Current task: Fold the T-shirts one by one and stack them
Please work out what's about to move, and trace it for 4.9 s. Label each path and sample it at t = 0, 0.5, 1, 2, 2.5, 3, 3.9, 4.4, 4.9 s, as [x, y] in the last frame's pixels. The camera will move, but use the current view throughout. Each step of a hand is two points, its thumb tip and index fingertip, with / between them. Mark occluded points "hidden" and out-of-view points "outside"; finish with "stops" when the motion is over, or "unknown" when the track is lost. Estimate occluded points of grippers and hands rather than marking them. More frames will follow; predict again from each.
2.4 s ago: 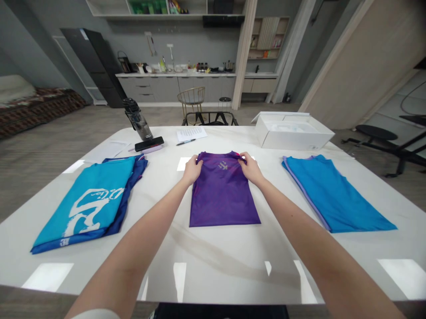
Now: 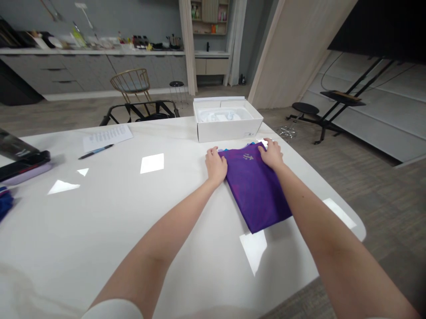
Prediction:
turquoise T-shirt with white print: outside outside outside outside outside outside [144, 203] [148, 205] [124, 224]
left hand: [225, 157]/[224, 150] [249, 174]/[243, 162] [252, 212]/[252, 195] outside outside outside/[8, 222] [141, 188]/[137, 182] [156, 170]/[157, 161] [149, 174]/[153, 169]
right hand: [259, 145]/[263, 139] [252, 163]/[251, 155] [267, 192]/[265, 180] [48, 246]/[54, 247] outside [50, 223]/[64, 219] [171, 185]/[173, 180] [163, 212]/[165, 212] [116, 256]/[144, 248]

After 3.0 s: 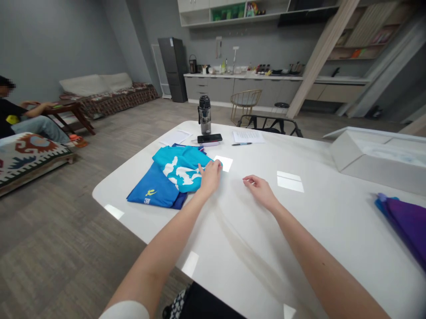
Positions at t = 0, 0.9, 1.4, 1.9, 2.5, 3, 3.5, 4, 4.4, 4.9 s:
turquoise T-shirt with white print: [181, 167] [303, 205] [303, 207] [304, 213] [299, 217] [297, 212] [274, 199] [259, 208] [275, 211] [276, 209]
left hand: [219, 167]/[221, 168] [296, 190]/[285, 182] [300, 180]/[294, 171] [300, 181]/[297, 178] [310, 192]/[309, 193] [275, 170]/[277, 172] unknown
right hand: [245, 181]/[243, 182] [317, 201]/[315, 198] [311, 222]/[317, 224] [309, 236]/[322, 246] [322, 202]/[326, 209] [307, 197]/[304, 197] [267, 214]/[259, 204] [293, 192]/[288, 196] [297, 181]/[293, 183] [293, 178]/[292, 170]

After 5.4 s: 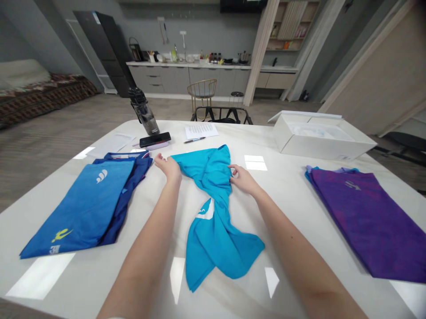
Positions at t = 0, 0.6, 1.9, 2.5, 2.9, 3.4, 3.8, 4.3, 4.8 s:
turquoise T-shirt with white print: [217, 206] [218, 206] [238, 192] [232, 192] [230, 193] [231, 196] stops
left hand: [173, 155]/[172, 147] [202, 166]/[199, 160] unknown
right hand: [229, 178]/[227, 167] [201, 166]/[198, 166] [295, 166]/[297, 168] [276, 159]/[272, 153] [255, 158]/[254, 157] [244, 151]/[246, 155] [249, 154]/[245, 154] [243, 145]/[248, 151] [244, 142]/[245, 142]

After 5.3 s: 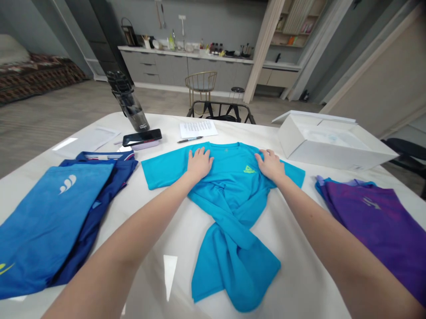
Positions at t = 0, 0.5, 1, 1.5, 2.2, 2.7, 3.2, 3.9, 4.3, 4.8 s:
turquoise T-shirt with white print: [230, 208] [230, 197] [228, 198] [228, 200] [223, 209] [218, 230] [220, 236] [221, 248] [222, 257] [220, 259]
left hand: [213, 157]/[210, 151] [209, 170]/[207, 161] [231, 212]/[233, 200] [233, 248]/[242, 231] [197, 290]/[211, 284] outside/[185, 302] outside/[188, 312] outside outside outside
right hand: [256, 154]/[260, 151] [267, 170]/[272, 163] [236, 209]/[234, 204] [247, 239]/[235, 226] [235, 257]/[218, 246] [266, 299]/[250, 282] outside/[283, 318] outside outside outside

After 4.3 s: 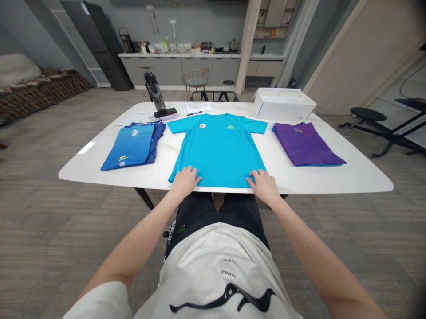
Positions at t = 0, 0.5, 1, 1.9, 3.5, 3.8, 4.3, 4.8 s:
turquoise T-shirt with white print: [217, 149] [217, 152] [218, 154] [219, 160] [213, 142] [210, 149] [208, 144] [208, 146]
left hand: [200, 178]/[196, 175] [200, 172]/[199, 167] [202, 173]/[201, 162] [212, 134]/[211, 131] unknown
right hand: [248, 178]/[252, 176] [246, 176]/[247, 172] [244, 176]/[244, 167] [240, 134]/[242, 132] [221, 109]/[218, 110] [228, 116]/[226, 114] [227, 108]/[227, 110] [220, 115]/[221, 116]

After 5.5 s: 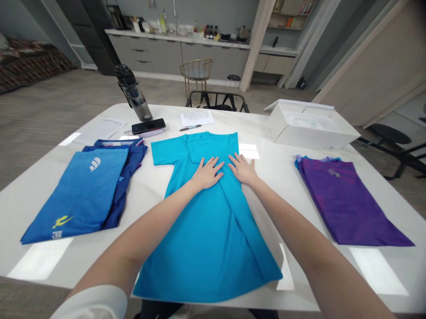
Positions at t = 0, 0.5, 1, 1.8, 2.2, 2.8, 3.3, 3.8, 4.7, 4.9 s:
turquoise T-shirt with white print: [208, 208] [208, 208] [208, 208] [204, 215] [205, 228] [201, 239] [199, 244] [198, 244] [199, 233] [200, 227]
left hand: [223, 174]/[224, 163] [232, 197]/[233, 182] [230, 207]/[234, 198] [243, 249]/[248, 241] [262, 283]/[266, 272] [252, 295]/[259, 290] [240, 288]/[227, 269] [235, 300]/[230, 296] [227, 295]/[222, 287] [229, 280]/[228, 262]
right hand: [229, 164]/[229, 156] [237, 171]/[237, 162] [240, 190]/[237, 183] [254, 249]/[252, 245] [273, 272]/[268, 267] [269, 285]/[266, 277] [270, 302]/[263, 287] [264, 296]/[258, 281] [247, 299]/[252, 295] [242, 275]/[246, 266]

